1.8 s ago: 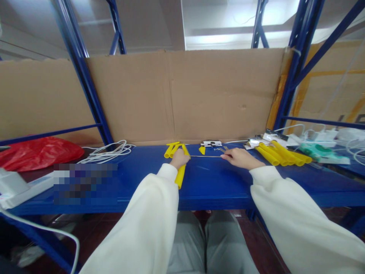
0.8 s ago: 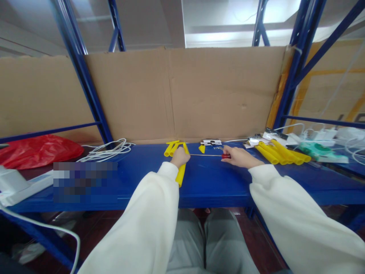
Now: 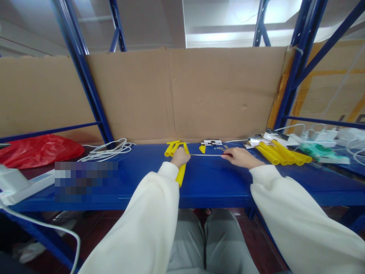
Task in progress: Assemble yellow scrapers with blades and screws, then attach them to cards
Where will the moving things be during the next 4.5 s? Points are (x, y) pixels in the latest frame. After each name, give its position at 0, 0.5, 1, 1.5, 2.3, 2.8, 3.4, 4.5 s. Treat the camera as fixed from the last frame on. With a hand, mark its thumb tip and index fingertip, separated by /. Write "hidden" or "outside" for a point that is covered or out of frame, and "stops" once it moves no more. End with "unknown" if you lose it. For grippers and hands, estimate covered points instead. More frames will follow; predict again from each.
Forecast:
left hand: (186, 156)/(185, 154) (186, 156)/(185, 154) (187, 156)/(185, 155) (189, 156)/(187, 157) (191, 159)/(192, 163) (191, 159)/(192, 162) (190, 158)/(192, 161) (193, 156)/(191, 153)

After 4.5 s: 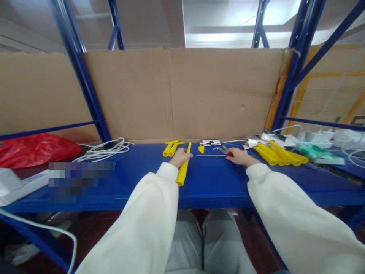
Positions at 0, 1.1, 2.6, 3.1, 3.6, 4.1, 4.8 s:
right hand: (227, 156)/(226, 156) (221, 148)/(216, 147) (215, 150)/(210, 149) (211, 150)/(207, 150) (207, 150)/(206, 150) (205, 151)/(204, 152) (210, 149)/(205, 149)

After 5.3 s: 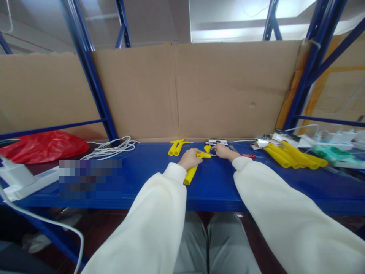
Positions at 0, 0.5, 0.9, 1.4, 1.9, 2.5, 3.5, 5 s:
left hand: (200, 160)/(201, 152) (201, 160)/(201, 152) (201, 160)/(201, 152) (201, 160)/(201, 152) (201, 160)/(201, 153) (201, 154)/(202, 149) (204, 158)/(206, 156) (206, 160)/(206, 157)
right hand: (216, 150)/(210, 148) (211, 151)/(210, 152) (217, 148)/(213, 148) (214, 150)/(211, 152) (211, 150)/(210, 151) (215, 148)/(212, 148) (204, 148)/(204, 149) (201, 153)/(202, 153)

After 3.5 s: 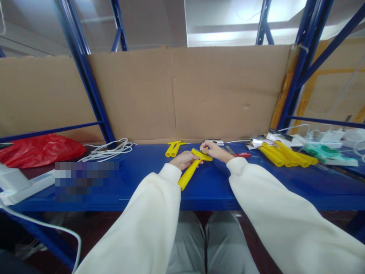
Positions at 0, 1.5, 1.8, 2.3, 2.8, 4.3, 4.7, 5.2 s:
yellow plastic scraper: (193, 167) (194, 168) (194, 168) (192, 166) (187, 162) stops
red-handled screwdriver: (228, 156) (228, 156) (228, 156) (228, 156) hidden (219, 148) stops
left hand: (200, 159)/(202, 157) (202, 161)/(203, 158) (203, 161)/(203, 157) (200, 158)/(202, 155) (191, 154)/(190, 150) (193, 155)/(190, 146) stops
right hand: (201, 148)/(201, 150) (197, 154)/(199, 154) (197, 154)/(197, 151) (204, 146)/(203, 138) unknown

